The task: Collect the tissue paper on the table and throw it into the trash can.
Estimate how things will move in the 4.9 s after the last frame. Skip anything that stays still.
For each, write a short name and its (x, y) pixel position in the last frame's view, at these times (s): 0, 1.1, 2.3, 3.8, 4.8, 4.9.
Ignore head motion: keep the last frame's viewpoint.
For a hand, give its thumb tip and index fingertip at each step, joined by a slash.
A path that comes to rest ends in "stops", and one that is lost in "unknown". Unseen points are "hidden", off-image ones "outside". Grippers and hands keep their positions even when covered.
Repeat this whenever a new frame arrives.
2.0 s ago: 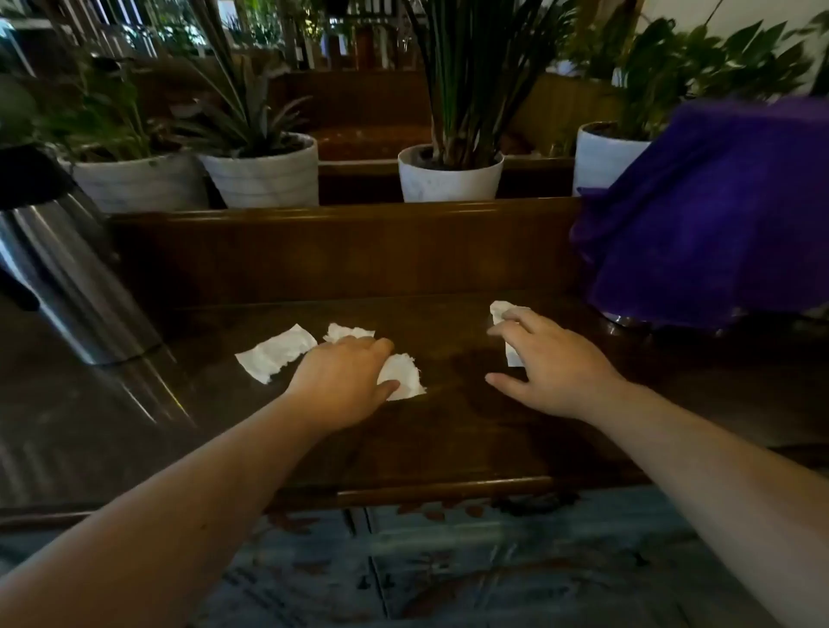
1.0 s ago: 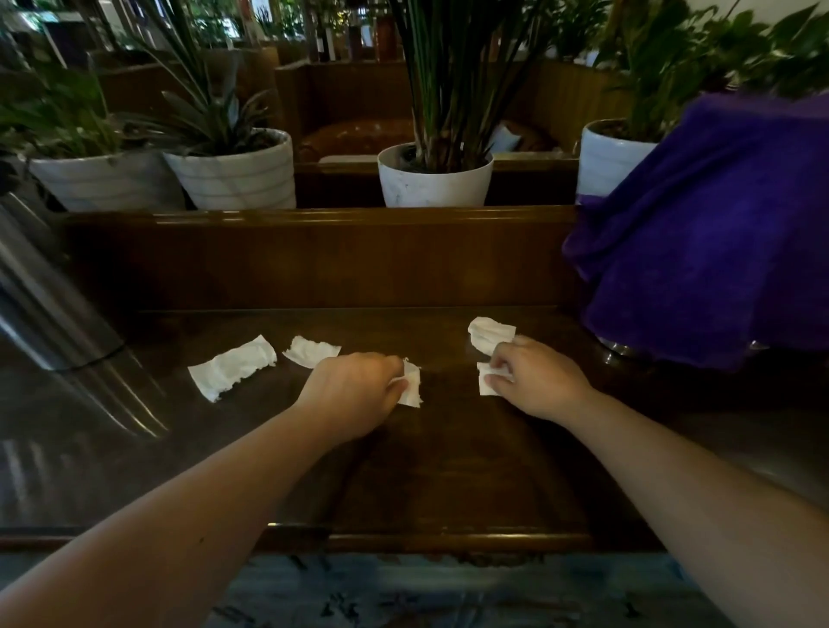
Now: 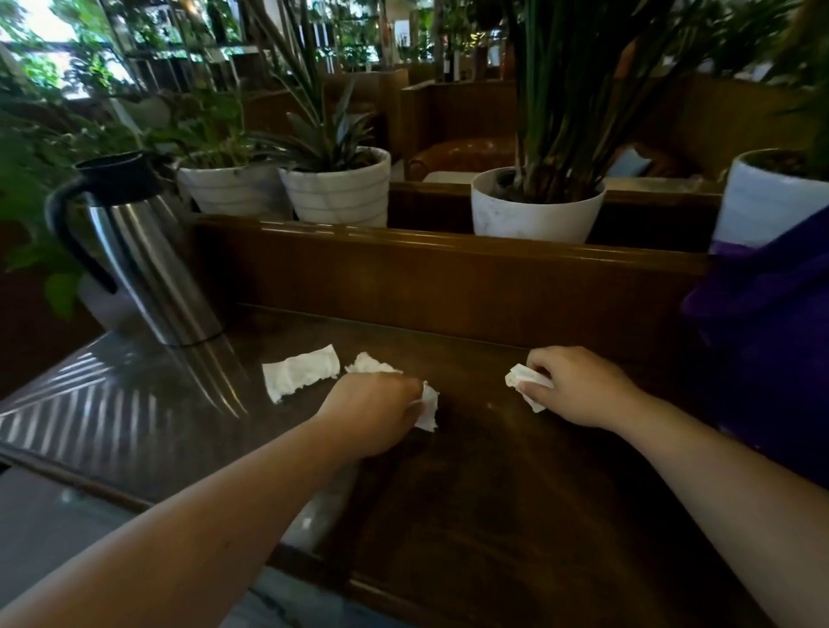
white tissue paper: (426, 407) (357, 345) (422, 410) outside outside outside
white tissue paper: (528, 386) (413, 368) (462, 450) outside outside outside
left hand: (423, 395)/(410, 400) (350, 341)/(355, 338) (407, 413)/(411, 418) outside outside outside
right hand: (515, 382)/(527, 383) (404, 364)/(417, 365) (457, 441)/(465, 454) outside outside outside

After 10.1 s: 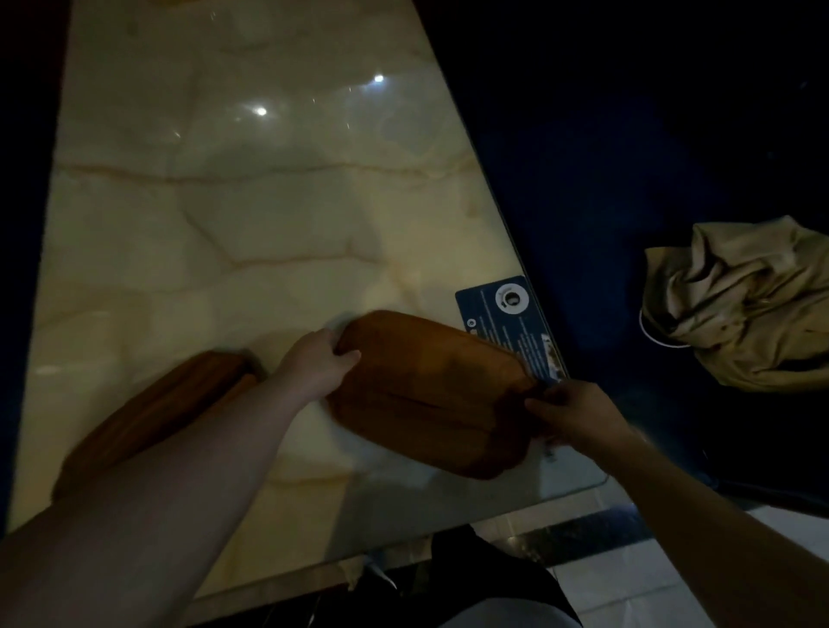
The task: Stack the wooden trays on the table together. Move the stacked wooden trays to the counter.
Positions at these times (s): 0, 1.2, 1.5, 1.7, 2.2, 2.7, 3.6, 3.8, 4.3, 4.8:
plain wooden tray: (434, 394) (194, 424) (203, 426) (204, 428) (205, 426) (213, 430) (87, 418) outside hidden hidden
dark-striped wooden tray: (155, 421) (155, 421) (155, 421) (155, 421) (155, 421) (203, 503) (102, 509) (38, 578) hidden hidden
left hand: (360, 349)/(346, 355) (40, 530)/(31, 512) (61, 528)/(49, 510) (60, 529)/(51, 510) (70, 527)/(55, 512) (72, 524)/(59, 512) outside outside unknown
right hand: (528, 407)/(534, 404) (224, 388)/(226, 357) (224, 392)/(230, 355) (229, 393)/(236, 359) (227, 382)/(235, 352) (233, 381)/(253, 355) (114, 320)/(134, 325) outside/(26, 357) unknown

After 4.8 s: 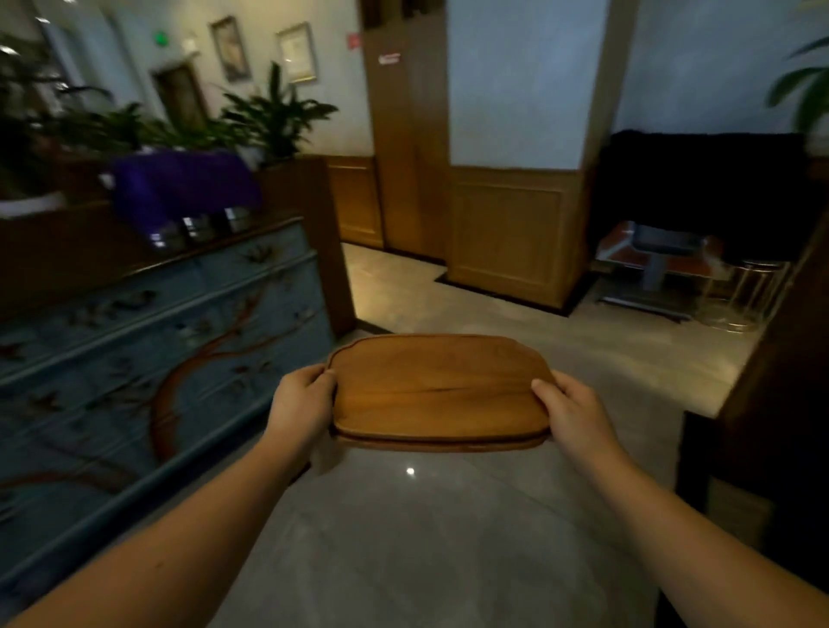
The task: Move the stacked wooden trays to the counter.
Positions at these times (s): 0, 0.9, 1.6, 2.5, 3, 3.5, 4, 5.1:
plain wooden tray: (439, 387) (186, 293) (33, 275) (40, 260) (31, 266) stops
dark-striped wooden tray: (439, 445) (207, 337) (63, 316) (61, 292) (50, 295) stops
left hand: (334, 368)/(349, 380) (101, 307)/(116, 303) outside outside outside outside outside outside
right hand: (535, 377)/(517, 381) (239, 267)/(234, 275) (92, 255)/(97, 261) (77, 241)/(84, 245) (68, 250)/(78, 255) stops

